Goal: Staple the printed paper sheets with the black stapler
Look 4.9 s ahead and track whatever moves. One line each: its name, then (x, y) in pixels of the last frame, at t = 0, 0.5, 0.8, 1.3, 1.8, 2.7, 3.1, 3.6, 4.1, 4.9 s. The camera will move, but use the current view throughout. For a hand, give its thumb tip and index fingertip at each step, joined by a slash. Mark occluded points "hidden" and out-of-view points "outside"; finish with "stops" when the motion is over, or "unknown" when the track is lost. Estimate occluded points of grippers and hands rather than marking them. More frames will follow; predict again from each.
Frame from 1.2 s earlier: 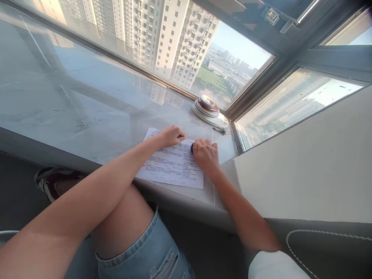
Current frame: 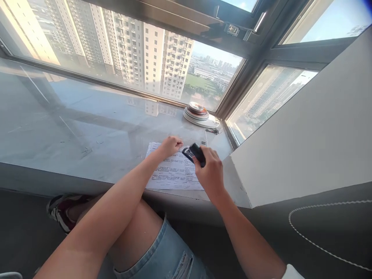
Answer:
black stapler: (195, 154) (200, 163) (202, 166) (169, 154) (172, 159) (184, 159) (181, 149) (181, 148) (181, 149) (180, 138)
printed paper sheets: (174, 168) (184, 166) (185, 167) (150, 159) (157, 163) (178, 163) stops
left hand: (181, 145)/(183, 147) (176, 133)/(180, 137) (171, 130)/(175, 134) (155, 116)/(161, 121) (145, 116)/(152, 121) (170, 145)/(174, 145) (166, 141)/(172, 143) (155, 121)/(167, 134) (154, 120)/(167, 134) (165, 131)/(169, 132)
right hand: (196, 156)/(195, 146) (198, 164)/(203, 151) (199, 146)/(202, 139) (157, 138)/(156, 130) (162, 141)/(168, 132) (183, 161)/(187, 158) (180, 150)/(175, 143) (190, 139)/(191, 146) (189, 137)/(185, 144) (187, 140)/(177, 139)

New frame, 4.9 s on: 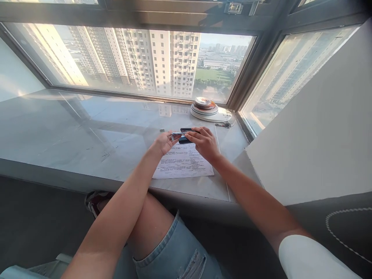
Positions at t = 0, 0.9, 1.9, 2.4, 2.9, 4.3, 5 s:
black stapler: (187, 136) (192, 141) (192, 143) (192, 143) (189, 143) stops
left hand: (172, 130)/(175, 131) (194, 142)/(189, 128) (163, 133)/(166, 128) (163, 130)/(166, 131) (174, 128)/(178, 131) (178, 145)/(182, 139) (177, 146)/(181, 145)
right hand: (194, 136)/(183, 137) (188, 143)/(185, 134) (213, 137)/(214, 136) (194, 133)/(192, 129) (185, 145)/(184, 139) stops

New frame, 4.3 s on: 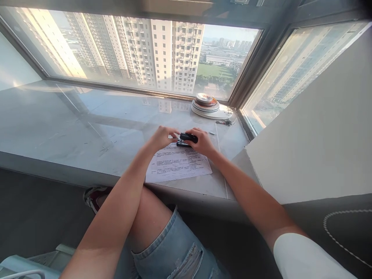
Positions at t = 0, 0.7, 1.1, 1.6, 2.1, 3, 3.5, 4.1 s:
black stapler: (188, 139) (188, 140) (190, 139) (193, 138) (207, 132) (195, 138) (199, 140) (191, 134)
left hand: (178, 141)/(182, 135) (177, 143)/(180, 142) (172, 142)/(177, 139) (187, 140)/(186, 134) (178, 142)/(179, 142) (175, 139)/(176, 139) (176, 139)/(177, 139) (177, 134)/(177, 136)
right hand: (185, 141)/(184, 136) (186, 141)/(184, 136) (188, 139)/(186, 134) (189, 138)/(188, 133) (203, 132)/(203, 128) (193, 132)/(196, 142) (187, 137)/(189, 143) (191, 134)/(192, 130)

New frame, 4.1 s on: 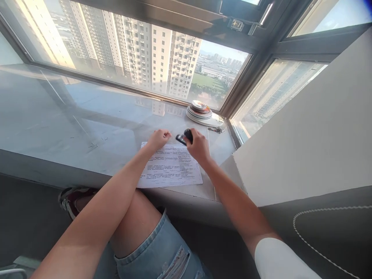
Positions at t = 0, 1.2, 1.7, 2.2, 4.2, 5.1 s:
black stapler: (185, 137) (202, 148) (194, 149) (185, 149) (182, 145) (187, 147)
printed paper sheets: (170, 165) (184, 158) (174, 159) (164, 160) (170, 167) (170, 167)
left hand: (171, 136)/(171, 138) (156, 124)/(160, 128) unknown
right hand: (185, 137)/(186, 134) (197, 147)/(196, 136) unknown

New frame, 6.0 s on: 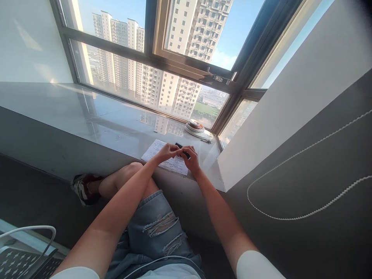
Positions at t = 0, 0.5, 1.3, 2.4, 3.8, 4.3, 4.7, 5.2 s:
left hand: (184, 150)/(180, 156) (175, 137)/(177, 150) (156, 131)/(157, 130) (152, 134)/(154, 134) (171, 145)/(174, 146) (170, 145)/(173, 147) stops
right hand: (181, 152)/(179, 151) (192, 145)/(190, 149) (196, 144)/(196, 146) (196, 147)/(194, 147) (183, 150)/(184, 150) stops

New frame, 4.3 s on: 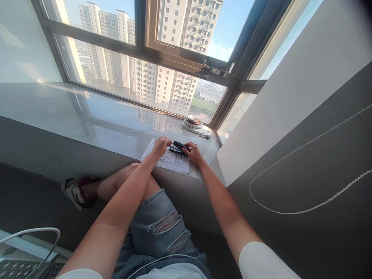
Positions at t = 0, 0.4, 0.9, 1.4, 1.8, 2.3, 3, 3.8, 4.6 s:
black stapler: (180, 148) (180, 148) (180, 148) (180, 148) (180, 148) (182, 147) (195, 146) (192, 147) (191, 147)
left hand: (168, 143)/(172, 145) (169, 144)/(171, 147) (167, 145)/(170, 144) (163, 144)/(164, 143) (172, 149)/(173, 145) (168, 145)/(171, 143) (164, 146)/(168, 143) stops
right hand: (182, 148)/(183, 148) (182, 148)/(183, 148) (181, 148)/(182, 148) (181, 150)/(182, 148) (179, 151)/(180, 149) (182, 148)/(182, 143) (196, 150)/(196, 144) (188, 143)/(189, 148) (187, 144)/(187, 147)

